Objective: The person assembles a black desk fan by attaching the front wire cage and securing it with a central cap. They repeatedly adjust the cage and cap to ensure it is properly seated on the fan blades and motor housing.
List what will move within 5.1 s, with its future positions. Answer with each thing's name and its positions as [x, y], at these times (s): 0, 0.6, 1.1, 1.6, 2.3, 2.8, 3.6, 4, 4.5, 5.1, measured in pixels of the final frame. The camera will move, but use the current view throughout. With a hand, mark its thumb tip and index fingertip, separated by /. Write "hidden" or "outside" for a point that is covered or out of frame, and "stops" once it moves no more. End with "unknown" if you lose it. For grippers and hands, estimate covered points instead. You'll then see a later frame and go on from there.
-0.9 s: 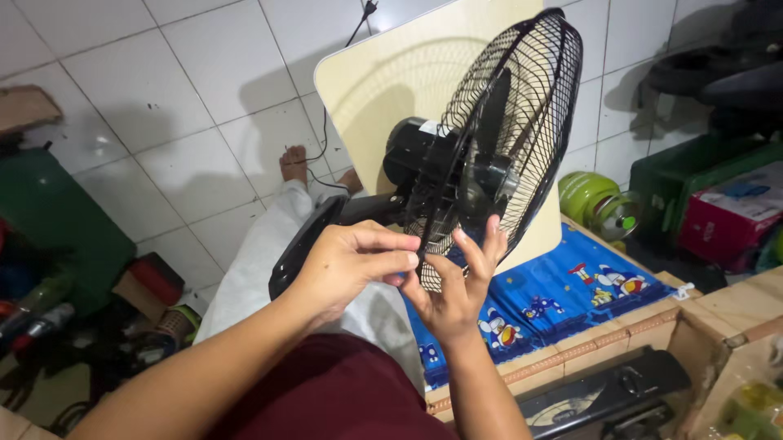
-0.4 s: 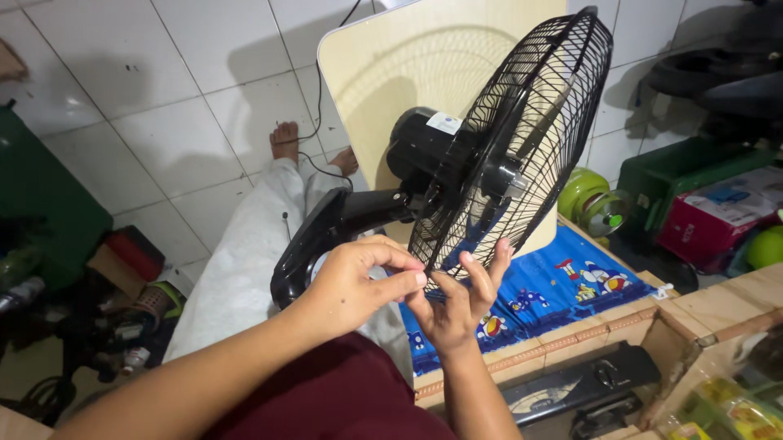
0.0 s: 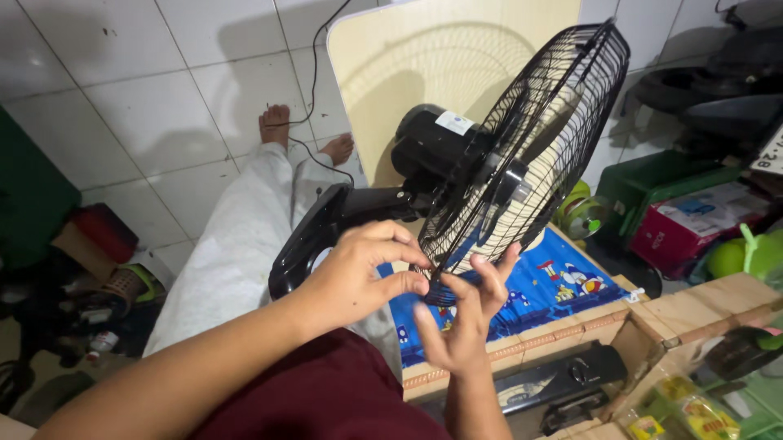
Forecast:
black desk fan with wire cage: [480, 174] [503, 176] [514, 176] [522, 175] [535, 163] [537, 203] [535, 259] [492, 230] [529, 255] [542, 232]
left hand: [427, 288]/[426, 265] [439, 274]/[457, 253] [472, 321]/[479, 267] [470, 306]/[477, 270] [450, 267]/[467, 280] [427, 268]/[444, 272] [402, 299]/[391, 265] [435, 274]/[418, 201] [417, 268]/[401, 195] [404, 240]/[407, 190]
right hand: [422, 295]/[442, 278] [448, 278]/[462, 271] [457, 272]/[477, 273] [458, 279]/[477, 280] [461, 271]/[475, 264] [489, 302]/[521, 291] [528, 275]/[535, 270] [491, 249]/[456, 235] [537, 275]/[509, 258] [560, 280]/[540, 266]

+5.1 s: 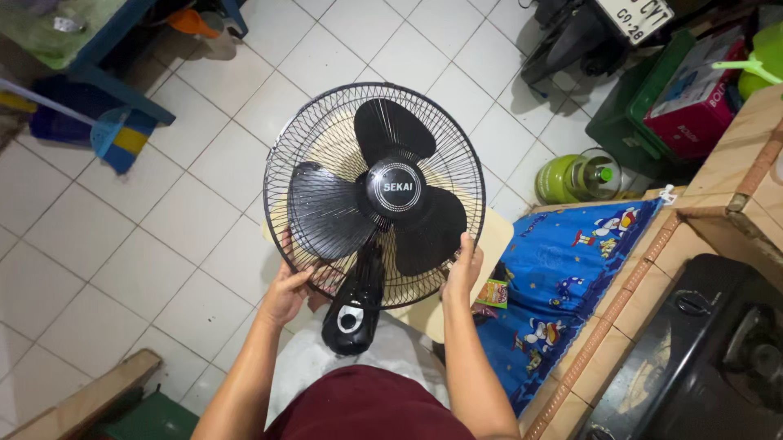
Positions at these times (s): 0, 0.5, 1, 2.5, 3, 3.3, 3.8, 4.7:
black desk fan with wire cage: [377, 210] [367, 209] [364, 212] [371, 216] [376, 212] [381, 206] [340, 204] [340, 204]
left hand: [309, 270]/[304, 240] [296, 266]/[289, 237] [302, 253]/[276, 226] [315, 238]/[313, 227] [314, 228]/[326, 231] [312, 215]/[325, 220] [321, 240]/[298, 228] [257, 287]/[242, 274]
right hand: [468, 234]/[461, 235] [453, 232]/[453, 239] [451, 230]/[488, 229] [435, 223]/[480, 212] [434, 228]/[481, 215] [433, 223]/[485, 211] [438, 231]/[498, 214] [286, 268]/[296, 222]

